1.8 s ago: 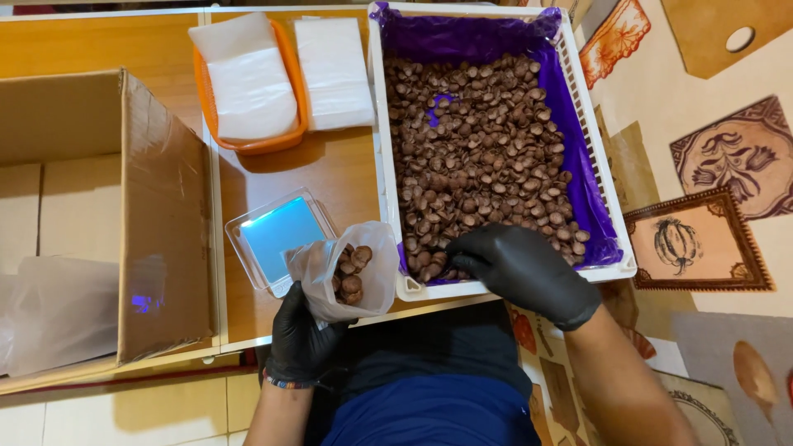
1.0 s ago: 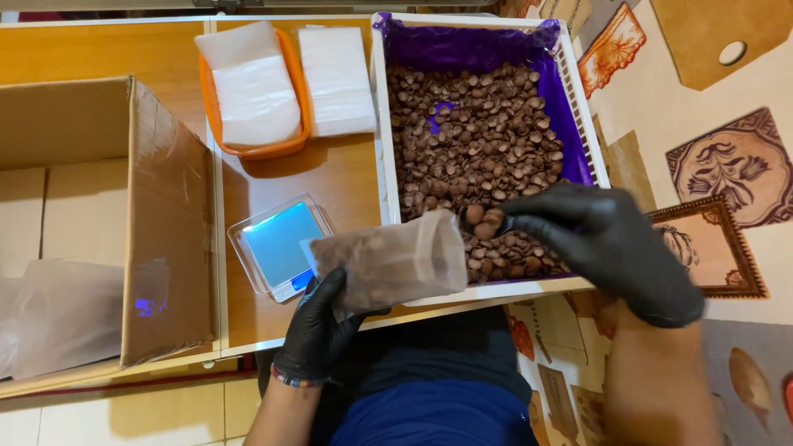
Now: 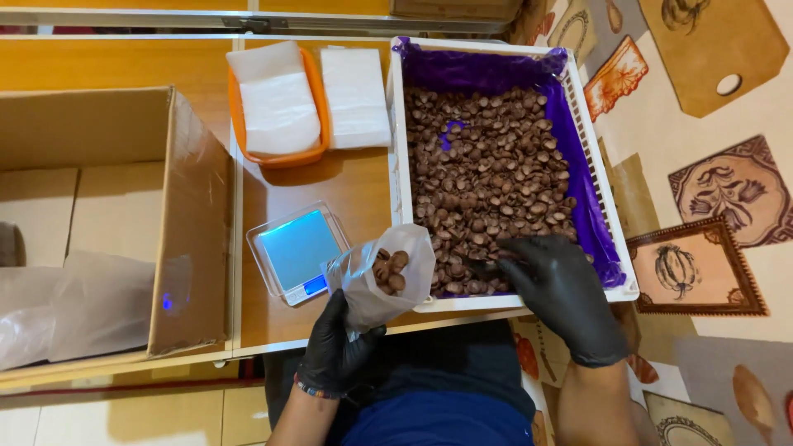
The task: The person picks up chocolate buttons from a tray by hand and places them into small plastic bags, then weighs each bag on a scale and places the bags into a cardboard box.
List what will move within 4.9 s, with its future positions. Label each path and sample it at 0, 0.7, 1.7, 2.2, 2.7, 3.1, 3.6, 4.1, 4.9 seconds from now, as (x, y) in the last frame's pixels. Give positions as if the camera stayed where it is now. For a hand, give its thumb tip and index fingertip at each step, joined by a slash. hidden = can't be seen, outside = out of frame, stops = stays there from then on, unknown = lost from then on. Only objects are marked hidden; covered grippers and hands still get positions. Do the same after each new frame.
translucent plastic bag of chocolate buttons: (382, 276) (392, 323) (310, 229) (314, 235) stops
black plastic spoon: (483, 266) hidden (501, 267) stops
left hand: (342, 291)/(364, 267) (342, 324)/(372, 310) (273, 297)/(261, 280) (287, 262)/(271, 232) (271, 314)/(266, 296) (336, 363)/(342, 373) (324, 338)/(332, 324) (269, 322)/(284, 318) (270, 289)/(269, 272)
right hand: (500, 262)/(496, 240) (391, 287)/(379, 280) (336, 184)/(326, 182) (345, 194)/(333, 189) (384, 233)/(374, 221) (402, 373)/(404, 371) (415, 339)/(419, 349) (413, 346)/(431, 366) (366, 236)/(377, 218)

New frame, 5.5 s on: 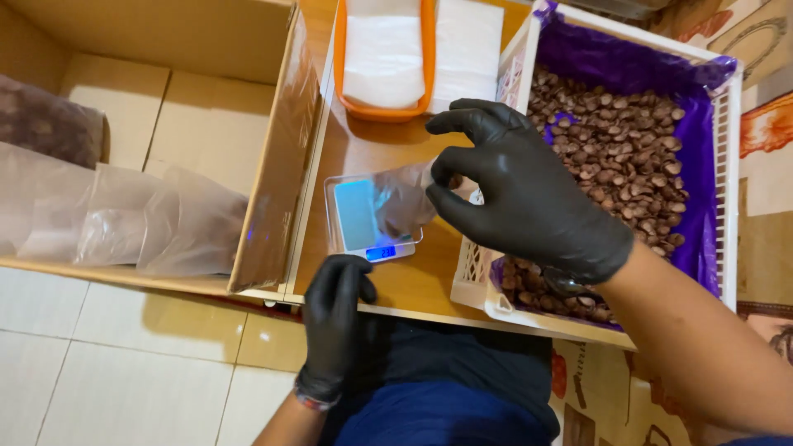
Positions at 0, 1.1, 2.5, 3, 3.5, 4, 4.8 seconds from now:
translucent plastic bag of chocolate buttons: (406, 201) (435, 223) (434, 221) (474, 222) (449, 218) (443, 223) (463, 225)
black plastic spoon: (570, 287) (564, 283) (564, 238) (660, 213) (648, 200) (556, 254) (630, 233)
left hand: (348, 301)/(372, 276) (403, 229)/(417, 211) (410, 226)/(419, 212) (462, 221)/(463, 205) (419, 220)/(442, 209) (414, 216)/(438, 218) (444, 219)/(444, 213)
right hand: (430, 189)/(446, 194) (597, 290)/(594, 280) (578, 245)/(563, 242) (722, 229)/(691, 200) (691, 201)/(651, 191) (564, 264)/(553, 254) (669, 243)/(643, 227)

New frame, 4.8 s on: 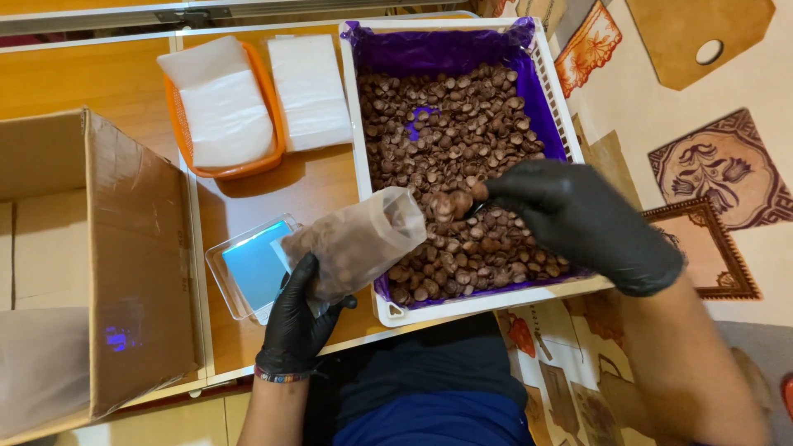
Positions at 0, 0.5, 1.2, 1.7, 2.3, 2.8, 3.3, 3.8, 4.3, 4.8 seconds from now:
translucent plastic bag of chocolate buttons: (354, 244) (364, 238) (333, 267) (273, 295) (227, 287) (219, 263) (253, 254) (267, 254) stops
black plastic spoon: (468, 206) (462, 167) hidden hidden (471, 252) stops
left hand: (315, 251)/(320, 244) (318, 253)/(335, 239) (282, 284)/(298, 269) (243, 303)/(264, 278) (240, 326)/(293, 310) (251, 339)/(291, 348) (234, 327)/(214, 305) (258, 315)/(228, 288) (248, 338)/(201, 319) (248, 348)/(200, 328)
right hand: (498, 205)/(474, 197) (504, 180)/(476, 150) (369, 284)/(360, 278) (256, 251)/(238, 244) (225, 240)/(209, 242) (226, 235)/(207, 235) (277, 203)/(266, 213) (310, 206)/(296, 200) (337, 228)/(318, 201) (398, 283)/(387, 261)

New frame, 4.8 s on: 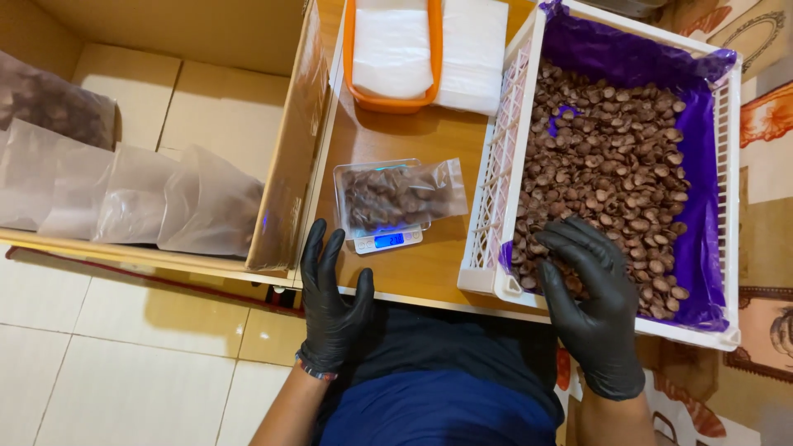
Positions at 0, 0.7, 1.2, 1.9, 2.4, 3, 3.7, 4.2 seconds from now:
translucent plastic bag of chocolate buttons: (403, 195) (403, 195) (403, 195) (414, 179) (543, 323) (602, 296) stops
left hand: (362, 270)/(339, 234) (359, 269)/(339, 235) (365, 265)/(353, 234) (350, 250)/(351, 219) (547, 332)/(571, 273) (635, 289)/(632, 240) (632, 291)/(611, 228) (595, 332)/(604, 249)
right hand: (546, 262)/(546, 238) (531, 260)/(528, 236) (456, 184)/(475, 179) (446, 163)/(462, 156) (620, 253)/(610, 242) (638, 270)/(683, 210) (645, 273)/(688, 214) (719, 317)/(692, 296)

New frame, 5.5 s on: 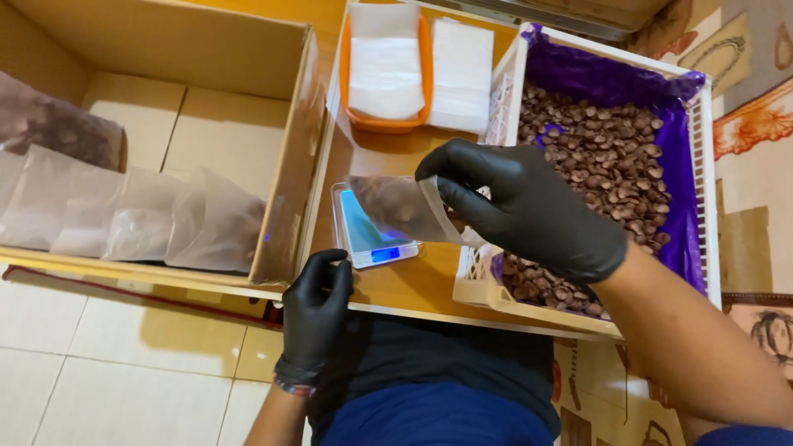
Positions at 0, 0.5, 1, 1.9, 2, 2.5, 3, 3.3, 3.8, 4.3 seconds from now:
left hand: (346, 267)/(349, 259) (345, 263)/(334, 238) (347, 257)/(338, 239) (340, 273)/(337, 268) (344, 279)/(342, 275) (349, 279)/(347, 268) (350, 277)/(347, 263) stops
right hand: (440, 183)/(426, 180) (433, 158)/(423, 150) (446, 162)/(432, 155) (500, 210)/(497, 161) (523, 223)/(521, 182) (520, 264)/(515, 240) (516, 268)/(513, 244) (513, 266)/(510, 242) (472, 229)/(477, 212) (449, 202)/(461, 200)

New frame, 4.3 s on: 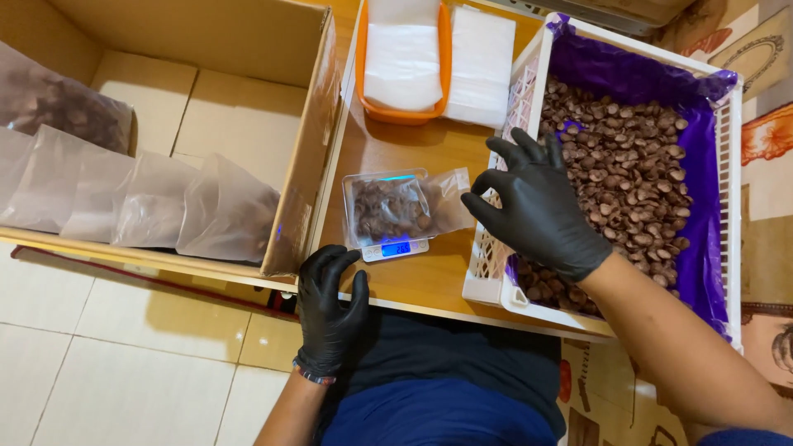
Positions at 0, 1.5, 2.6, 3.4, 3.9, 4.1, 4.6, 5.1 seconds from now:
translucent plastic bag of chocolate buttons: (410, 206) (573, 287) (583, 277) (599, 272) (580, 283) (573, 282) (598, 275) (582, 259)
left hand: (360, 269)/(356, 252) (602, 292)/(605, 234) (602, 254)/(572, 214) (618, 262)/(608, 214) (583, 250)/(591, 232) (576, 238)/(575, 214) (618, 268)/(600, 213) (506, 265)/(513, 233)
right hand: (465, 197)/(478, 195) (670, 253)/(655, 216) (662, 219)/(658, 218) (694, 231)/(688, 229) (671, 214)/(664, 217) (665, 214)/(660, 211) (690, 228)/(686, 224) (701, 270)/(706, 251)

